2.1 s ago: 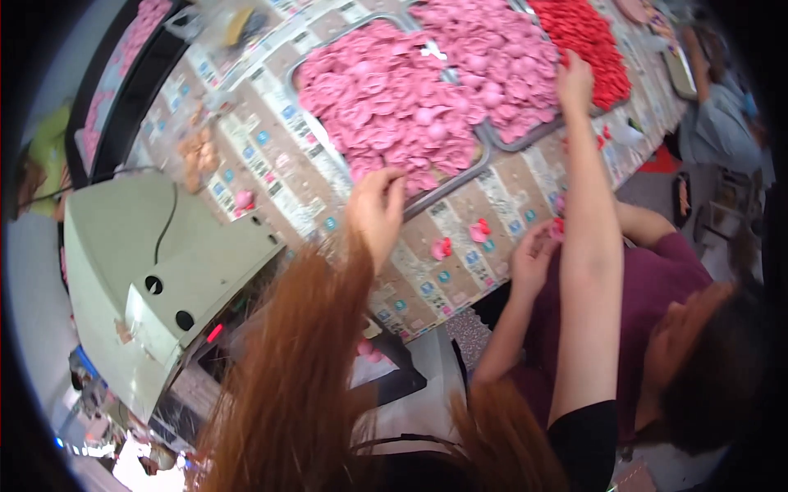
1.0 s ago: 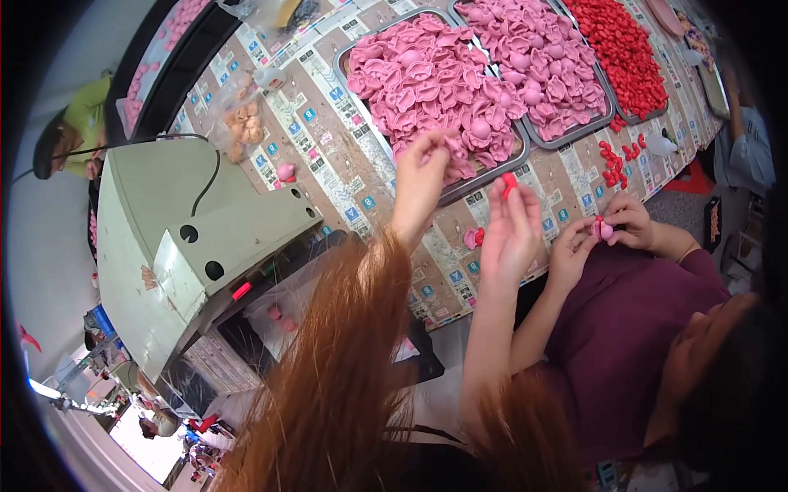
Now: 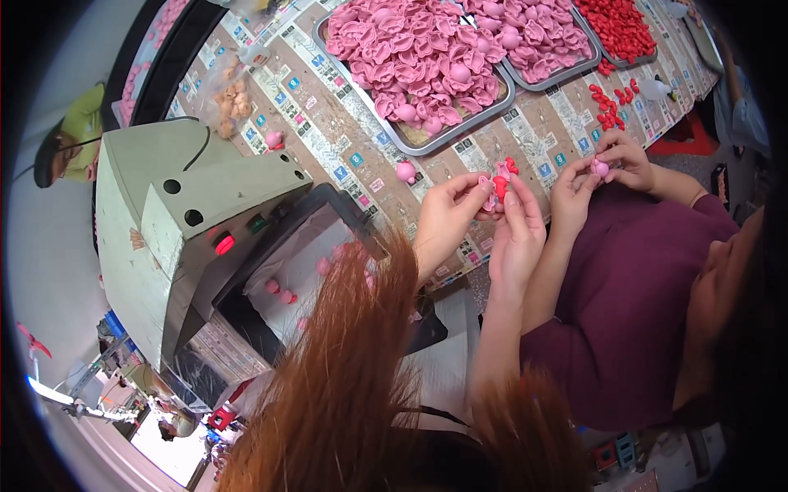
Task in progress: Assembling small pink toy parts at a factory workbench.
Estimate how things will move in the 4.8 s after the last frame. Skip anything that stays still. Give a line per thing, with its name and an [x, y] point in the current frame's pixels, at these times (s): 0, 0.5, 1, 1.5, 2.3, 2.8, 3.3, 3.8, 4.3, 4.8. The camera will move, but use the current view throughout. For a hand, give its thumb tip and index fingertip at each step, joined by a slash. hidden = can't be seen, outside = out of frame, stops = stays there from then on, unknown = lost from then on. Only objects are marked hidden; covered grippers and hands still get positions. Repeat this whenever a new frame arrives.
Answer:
pink plastic toy body shell: [486, 184] [484, 189] [488, 193] [469, 197] [502, 227] [490, 214] [496, 216] [497, 221] [489, 207] [495, 185]
red plastic toy feet: [500, 186] [496, 190] [502, 195] [485, 198] [511, 237] [506, 217] [513, 216] [513, 222] [507, 209] [499, 186]
left hand: [487, 185]/[492, 178] [485, 188]/[490, 179] [501, 208]/[499, 184] [492, 211]/[484, 189] [503, 241]/[513, 216] [501, 232]/[510, 206] [506, 231]/[505, 202] [501, 233]/[499, 209] [502, 216]/[501, 200] [488, 176]/[512, 178]
right hand: [512, 198]/[514, 178] [503, 201]/[508, 185] [503, 214]/[525, 193] [493, 218]/[521, 192] [511, 236]/[526, 221] [516, 237]/[523, 207] [523, 222]/[520, 201] [521, 227]/[519, 210] [529, 221]/[522, 209] [530, 226]/[523, 217]

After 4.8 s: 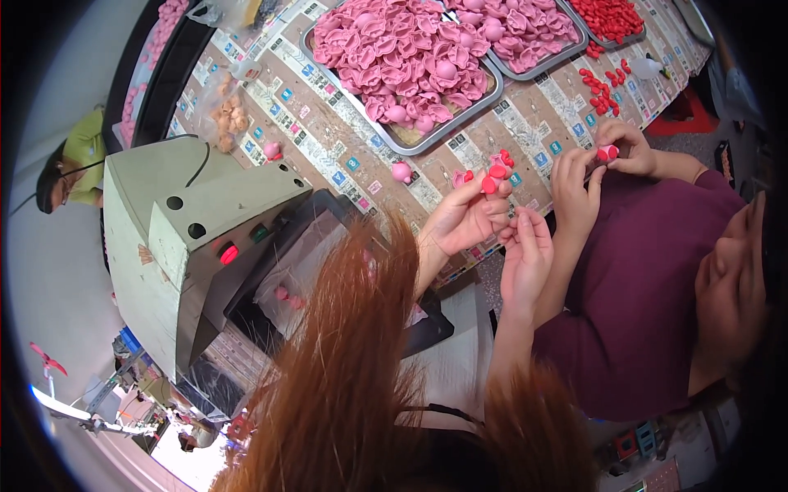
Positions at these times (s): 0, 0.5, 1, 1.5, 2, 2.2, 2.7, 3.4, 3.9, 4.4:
pink plastic toy body shell: [489, 178] [471, 181] [464, 188] [473, 201] [495, 207] [487, 213] [474, 203] [451, 164] stops
red plastic toy feet: [494, 180] [475, 177] [478, 201] [489, 212] [506, 217] [487, 225] [480, 215] [460, 166] stops
left hand: [481, 171]/[506, 170] [467, 174]/[491, 163] [464, 188]/[475, 180] [475, 201]/[480, 191] [490, 216]/[497, 193] [482, 215]/[494, 193] [469, 206]/[482, 185] [453, 92]/[447, 86] [452, 76]/[446, 60] [412, 105]/[423, 89]
right hand: [528, 217]/[521, 209] [512, 215]/[506, 207] [505, 214]/[499, 206] [509, 220]/[504, 212] [511, 232]/[526, 212] [497, 235]/[517, 215] [501, 230]/[516, 211] [524, 165]/[527, 155] [575, 62]/[592, 61] [590, 69]/[589, 68]

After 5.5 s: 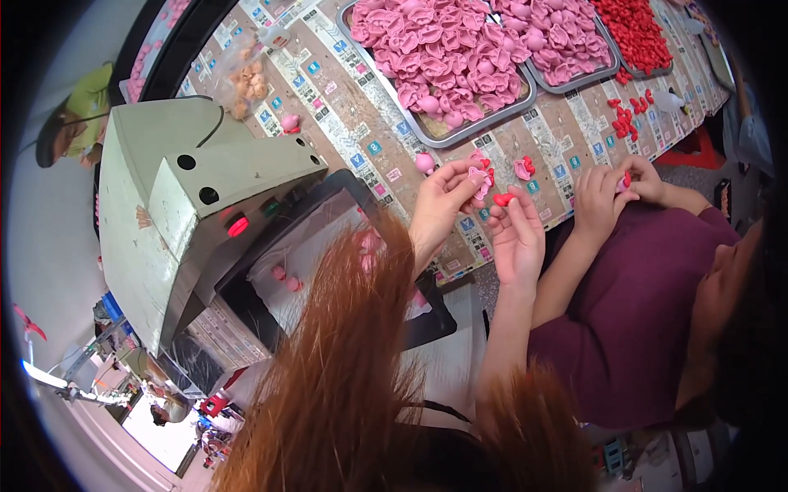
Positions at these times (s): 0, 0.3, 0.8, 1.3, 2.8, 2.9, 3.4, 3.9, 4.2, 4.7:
pink plastic toy body shell: [479, 182] [494, 190] [497, 192] [508, 202] [503, 208] [511, 212] [509, 224] [521, 219] [506, 218] [507, 214]
red plastic toy feet: [504, 198] [513, 203] [509, 207] [520, 203] [519, 207] [525, 216] [522, 229] [532, 225] [516, 226] [521, 222]
left hand: [478, 179]/[480, 167] [494, 190]/[495, 178] [495, 197]/[496, 187] [507, 206]/[507, 195] [515, 220]/[514, 204] [517, 226]/[519, 206] [515, 237]/[521, 214] [518, 226]/[522, 207] [503, 221]/[503, 210] [502, 219]/[500, 207]
right hand: [516, 205]/[511, 185] [514, 210]/[516, 192] [514, 208]/[520, 192] [524, 205]/[527, 199] [531, 225]/[533, 210] [538, 225]/[536, 211] [535, 232]/[537, 217] [535, 227]/[535, 208] [519, 230]/[522, 209] [528, 226]/[526, 204]

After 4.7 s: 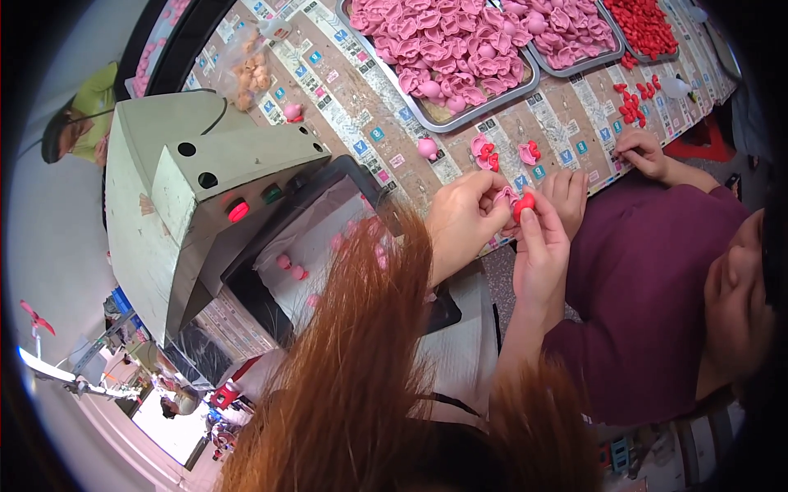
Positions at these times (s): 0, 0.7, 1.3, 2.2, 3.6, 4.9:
pink plastic toy body shell: [508, 197] [509, 197] [509, 211] [518, 231] [522, 244] [502, 218]
red plastic toy feet: [523, 205] [525, 201] [526, 213] [530, 230] [516, 255] [518, 218]
left hand: [503, 202]/[502, 190] [519, 216]/[512, 188] [523, 225]/[520, 201] [514, 237]/[521, 217] [510, 259]/[513, 234] [496, 206]/[505, 191]
right hand: [531, 209]/[529, 187] [534, 213]/[533, 197] [538, 216]/[533, 198] [518, 250]/[558, 216] [514, 248]/[535, 227] [519, 233]/[531, 200]

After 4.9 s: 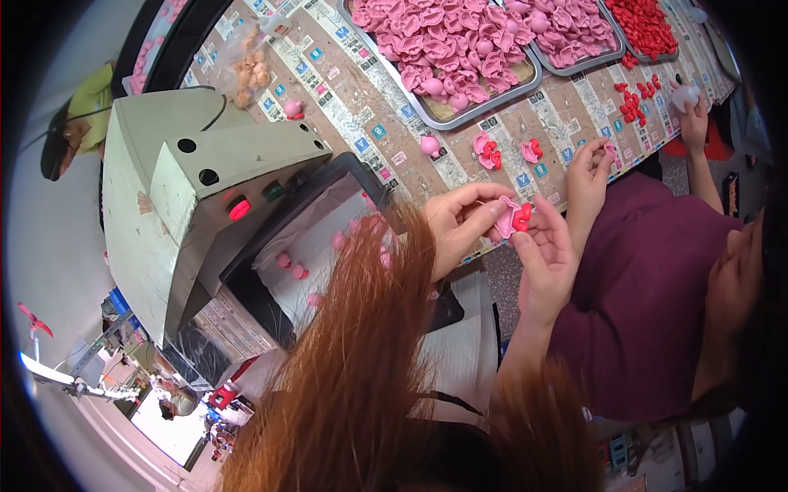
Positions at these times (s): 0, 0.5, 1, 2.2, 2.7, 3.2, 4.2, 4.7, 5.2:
pink plastic toy body shell: [506, 218] [513, 221] [502, 214] [509, 229] [507, 227] [508, 224] [478, 231] [506, 246] [512, 245]
red plastic toy feet: [522, 218] [526, 230] [537, 231] [559, 239] [551, 234] [521, 231] [499, 232] [511, 255] [520, 270]
left hand: [501, 206]/[509, 191] [508, 221]/[517, 203] [495, 207]/[503, 198] [496, 221]/[510, 211] [491, 214]/[508, 207] [504, 230]/[508, 210] [495, 249]/[488, 222] [509, 263]/[515, 236] [512, 269]/[526, 244]
right hand: [523, 233]/[535, 199] [514, 244]/[536, 204] [558, 242]/[525, 203] [577, 245]/[540, 207] [572, 241]/[534, 204] [508, 248]/[529, 208] [487, 255]/[529, 208] [513, 251]/[523, 245] [510, 255]/[522, 237]

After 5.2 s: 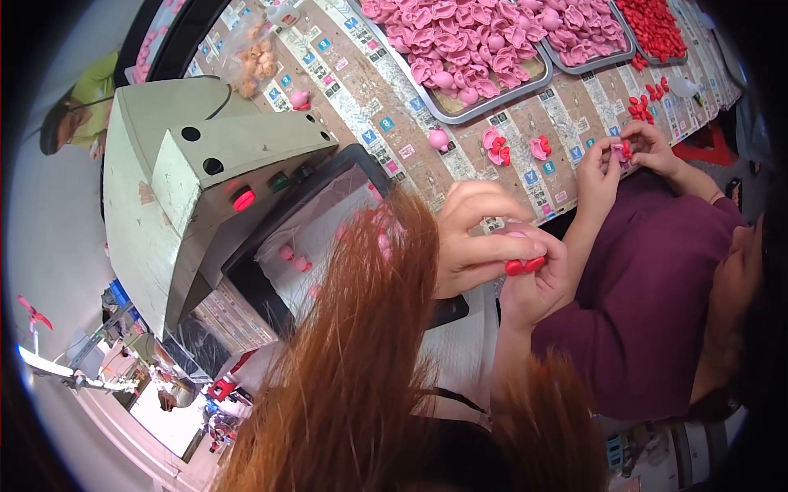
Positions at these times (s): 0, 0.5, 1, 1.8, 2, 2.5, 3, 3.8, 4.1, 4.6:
pink plastic toy body shell: [517, 240] [512, 259] [520, 260] [518, 252] [515, 252] [525, 237] [520, 242] [515, 254] [512, 264] [511, 266]
red plastic toy feet: [524, 264] [509, 268] [513, 270] [511, 262] [507, 260] [522, 255] [516, 253] [512, 267] [509, 274] [506, 274]
left hand: [517, 264]/[532, 238] [513, 274]/[521, 247] [516, 275]/[527, 252] [511, 265]/[526, 247] [506, 262]/[523, 245] [509, 251]/[536, 235] [516, 270]/[526, 229] [515, 291]/[524, 239] [508, 298]/[523, 252] [511, 305]/[526, 251]
right hand: [514, 250]/[527, 231] [515, 250]/[528, 239] [516, 252]/[529, 244] [514, 253]/[526, 240] [510, 254]/[522, 239] [552, 246]/[547, 229] [544, 245]/[541, 230] [540, 246]/[511, 221] [537, 257]/[514, 230] [535, 259]/[517, 237]

